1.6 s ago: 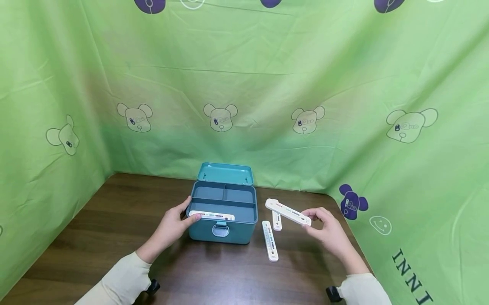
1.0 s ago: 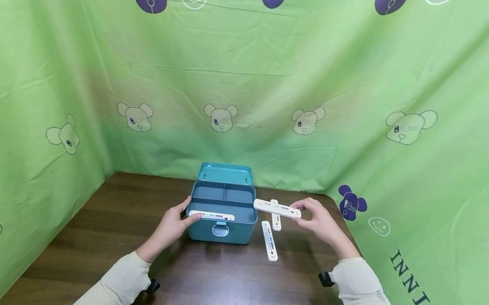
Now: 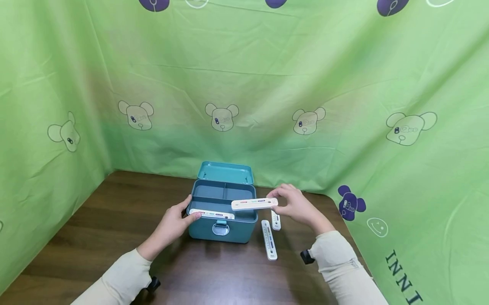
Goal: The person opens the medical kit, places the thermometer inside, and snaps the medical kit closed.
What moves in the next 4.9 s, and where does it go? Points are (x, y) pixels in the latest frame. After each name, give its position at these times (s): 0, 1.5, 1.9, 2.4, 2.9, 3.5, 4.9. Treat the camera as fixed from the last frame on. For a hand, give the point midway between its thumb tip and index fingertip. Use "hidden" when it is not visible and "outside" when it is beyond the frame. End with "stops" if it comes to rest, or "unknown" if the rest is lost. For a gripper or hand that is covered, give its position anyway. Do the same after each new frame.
white thermometer case: (254, 203) (234, 203) (231, 203) (225, 204) (221, 206) (217, 207) (212, 207)
right hand: (283, 204) (262, 199) (258, 201) (253, 203) (249, 206) (245, 209) (242, 210)

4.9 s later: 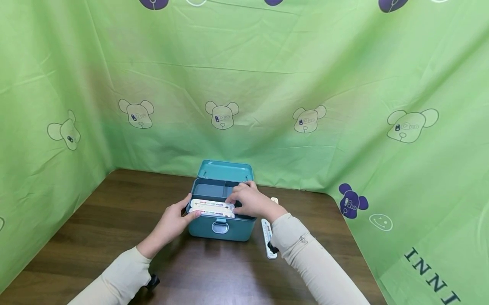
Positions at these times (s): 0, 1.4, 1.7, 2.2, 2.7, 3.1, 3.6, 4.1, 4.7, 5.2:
white thermometer case: (275, 202) (275, 202) (275, 202) (275, 202) (275, 202) (275, 202) (275, 202) (275, 202) (279, 215) (280, 213)
right hand: (242, 208) (247, 204) (253, 203) (269, 204) (285, 206) (290, 210) (290, 213) (292, 219) (291, 225) (293, 224)

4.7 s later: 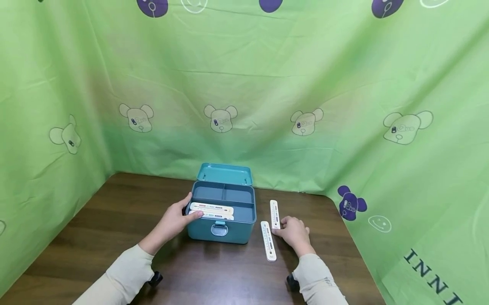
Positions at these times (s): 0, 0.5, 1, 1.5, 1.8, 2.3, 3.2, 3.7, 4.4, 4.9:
white thermometer case: (274, 214) (275, 213) (278, 211) (279, 206) (279, 202) (276, 204) (263, 202) (253, 203) (244, 208) (240, 207)
right hand: (290, 227) (292, 226) (298, 225) (303, 218) (305, 214) (304, 215) (293, 207) (284, 204) (273, 206) (269, 206)

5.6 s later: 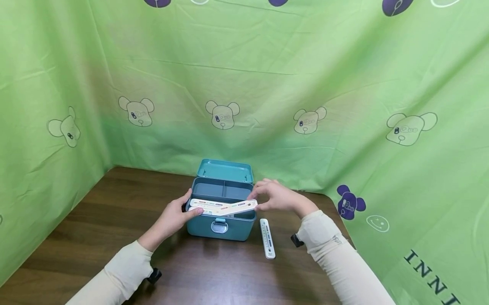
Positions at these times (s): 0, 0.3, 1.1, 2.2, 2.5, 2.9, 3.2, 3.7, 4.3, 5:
white thermometer case: (236, 208) (232, 207) (223, 207) (215, 210) stops
right hand: (264, 205) (260, 205) (250, 207) (244, 211) (242, 212) (243, 213) (243, 213) (248, 209) (269, 208) (279, 229)

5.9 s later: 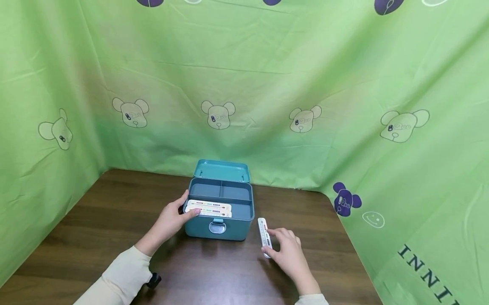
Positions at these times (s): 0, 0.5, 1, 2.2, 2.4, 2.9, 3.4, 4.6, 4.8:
white thermometer case: (265, 237) (265, 237) (266, 238) (270, 229) (273, 227) (275, 218) (275, 210) (259, 202) (256, 201)
right hand: (278, 239) (280, 243) (278, 248) (291, 240) (295, 238) (298, 232) (299, 222) (287, 206) (284, 204)

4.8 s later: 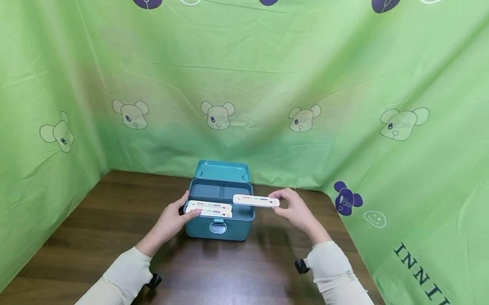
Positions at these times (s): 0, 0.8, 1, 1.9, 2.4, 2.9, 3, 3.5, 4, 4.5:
white thermometer case: (256, 201) (245, 200) (244, 200) (237, 201) (233, 202) (228, 202) (227, 202) (222, 203) (217, 203) (212, 204)
right hand: (284, 203) (273, 198) (272, 198) (264, 199) (261, 200) (256, 201) (256, 201) (251, 203) (246, 204) (242, 205)

